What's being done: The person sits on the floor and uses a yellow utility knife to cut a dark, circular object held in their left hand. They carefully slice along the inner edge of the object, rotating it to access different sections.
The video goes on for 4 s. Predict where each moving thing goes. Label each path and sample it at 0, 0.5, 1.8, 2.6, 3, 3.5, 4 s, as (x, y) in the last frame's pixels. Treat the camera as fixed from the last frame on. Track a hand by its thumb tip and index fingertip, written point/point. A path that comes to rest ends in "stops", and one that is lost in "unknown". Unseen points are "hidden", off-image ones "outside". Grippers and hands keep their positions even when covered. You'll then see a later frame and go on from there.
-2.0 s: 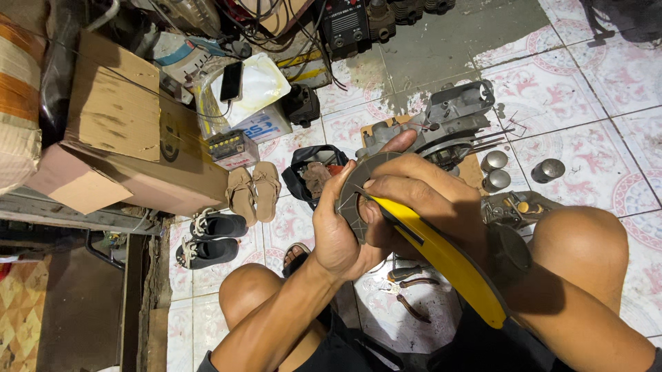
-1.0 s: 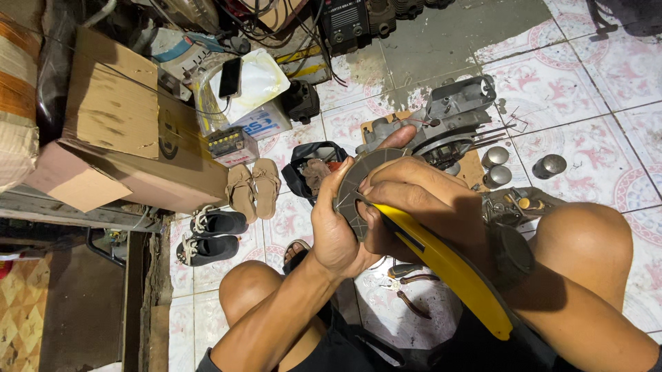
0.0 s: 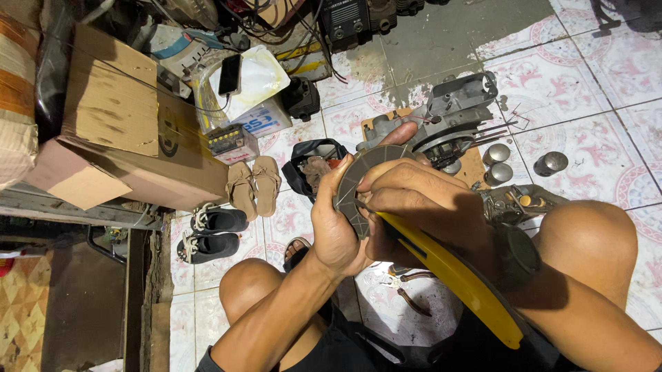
yellow utility knife: (455, 271) (465, 272) (461, 249) (461, 246) (459, 247) (453, 251) (456, 257)
left hand: (350, 162)/(407, 136) (347, 165)/(397, 149) (353, 161)/(413, 137) (355, 161)/(419, 136) (351, 164)/(411, 144) (352, 165)/(401, 150) (352, 166)/(406, 150)
right hand: (367, 243)/(362, 207) (377, 246)/(363, 219) (372, 217)/(380, 185) (374, 216)/(377, 188) (372, 219)/(375, 188) (368, 213)/(369, 186) (370, 218)/(369, 190)

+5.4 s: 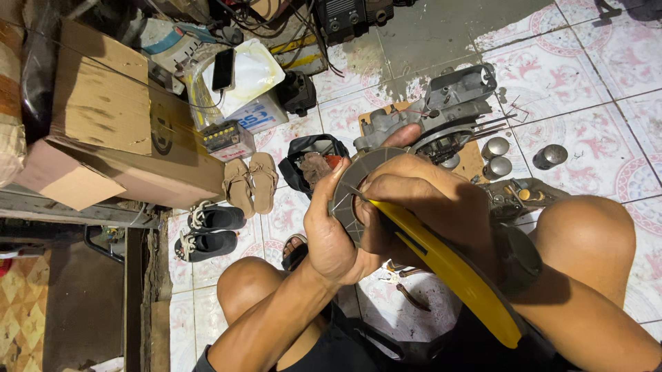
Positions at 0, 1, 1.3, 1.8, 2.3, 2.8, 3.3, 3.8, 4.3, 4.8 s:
yellow utility knife: (453, 267) (457, 272) (461, 273) (463, 271) (470, 267) stops

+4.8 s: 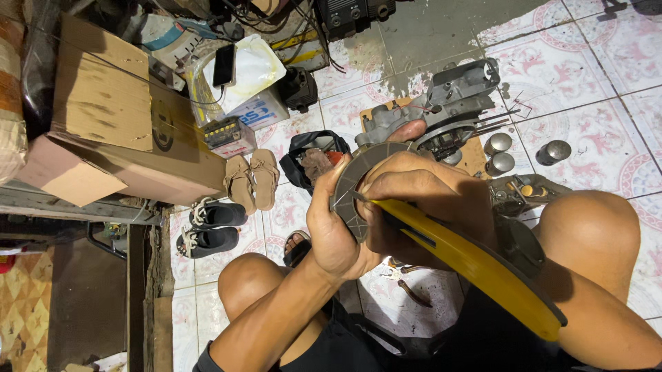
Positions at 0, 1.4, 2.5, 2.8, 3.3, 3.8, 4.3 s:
yellow utility knife: (473, 260) (460, 247) (464, 243) (467, 248) (470, 252) (476, 248) (473, 245)
right hand: (366, 217)/(366, 198) (363, 209)/(367, 182) (366, 202)/(373, 177) (367, 208)/(370, 182) (365, 212)/(367, 192) (369, 213)/(368, 191) (366, 207)/(371, 182)

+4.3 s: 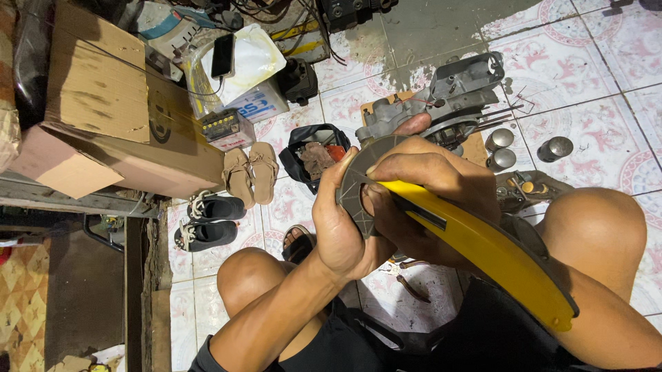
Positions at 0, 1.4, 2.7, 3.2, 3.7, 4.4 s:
yellow utility knife: (484, 243) (489, 241) (488, 233) (498, 236) (497, 235) (503, 224)

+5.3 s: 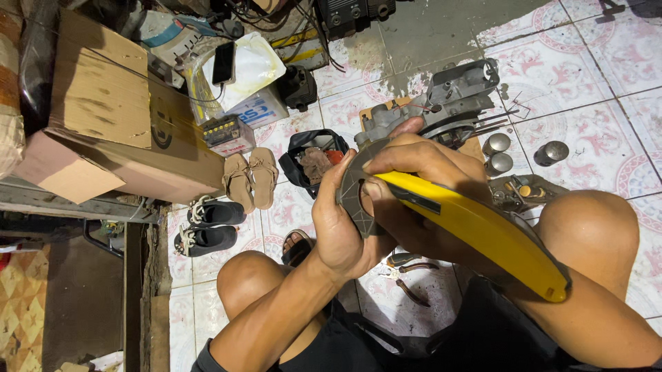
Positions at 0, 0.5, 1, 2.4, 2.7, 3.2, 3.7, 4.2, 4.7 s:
dark ring-shaped grooved disc: (378, 187) (379, 187) (380, 187) (392, 211) (388, 218) (385, 244) (369, 217) (360, 218) (346, 216)
yellow utility knife: (478, 223) (483, 220) (486, 218) (493, 193) (515, 200) (515, 229) (509, 226) (553, 193) (500, 147)
left hand: (350, 158)/(411, 133) (353, 154)/(412, 129) (354, 154)/(412, 127) (348, 157)/(420, 175) (329, 165)/(412, 180) (339, 208)/(412, 214) (327, 190)/(404, 196) (319, 177)/(408, 187) (309, 186)/(392, 189)
right hand: (372, 192)/(372, 174) (379, 189)/(378, 175) (380, 189)/(379, 171) (406, 165)/(392, 146) (409, 175)/(404, 159) (433, 194)/(414, 157) (419, 193)/(427, 162) (433, 172)/(438, 163) (401, 188)/(412, 160)

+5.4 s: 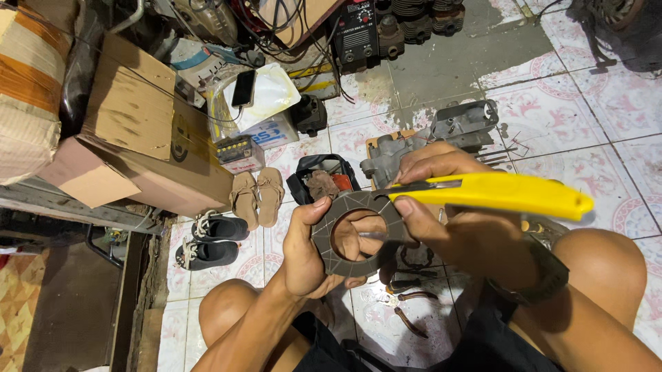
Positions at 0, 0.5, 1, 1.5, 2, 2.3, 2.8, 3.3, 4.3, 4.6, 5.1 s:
dark ring-shaped grooved disc: (358, 234) (359, 232) (359, 232) (359, 232) (361, 231) (363, 232) (363, 231) (366, 232) (367, 246) (363, 241) (372, 232)
yellow utility knife: (488, 192) (479, 210) (477, 210) (478, 209) (478, 211) (475, 219) (472, 212) (469, 213) (548, 178) (549, 202) (480, 265)
left hand: (327, 205)/(395, 216) (330, 205)/(395, 207) (331, 203)/(393, 209) (330, 203)/(393, 208) (333, 204)/(393, 213) (334, 205)/(400, 209) (333, 204)/(396, 207) (336, 205)/(401, 210) (333, 215)/(413, 229) (327, 210)/(413, 223) (335, 208)/(403, 206)
right hand: (402, 205)/(409, 186) (396, 206)/(405, 192) (392, 208)/(403, 194) (393, 208)/(402, 194) (393, 210)/(402, 194) (392, 214)/(399, 200) (389, 211)/(398, 196) (390, 215)/(399, 197) (444, 207)/(446, 189) (441, 205)/(446, 185) (392, 245)/(396, 211)

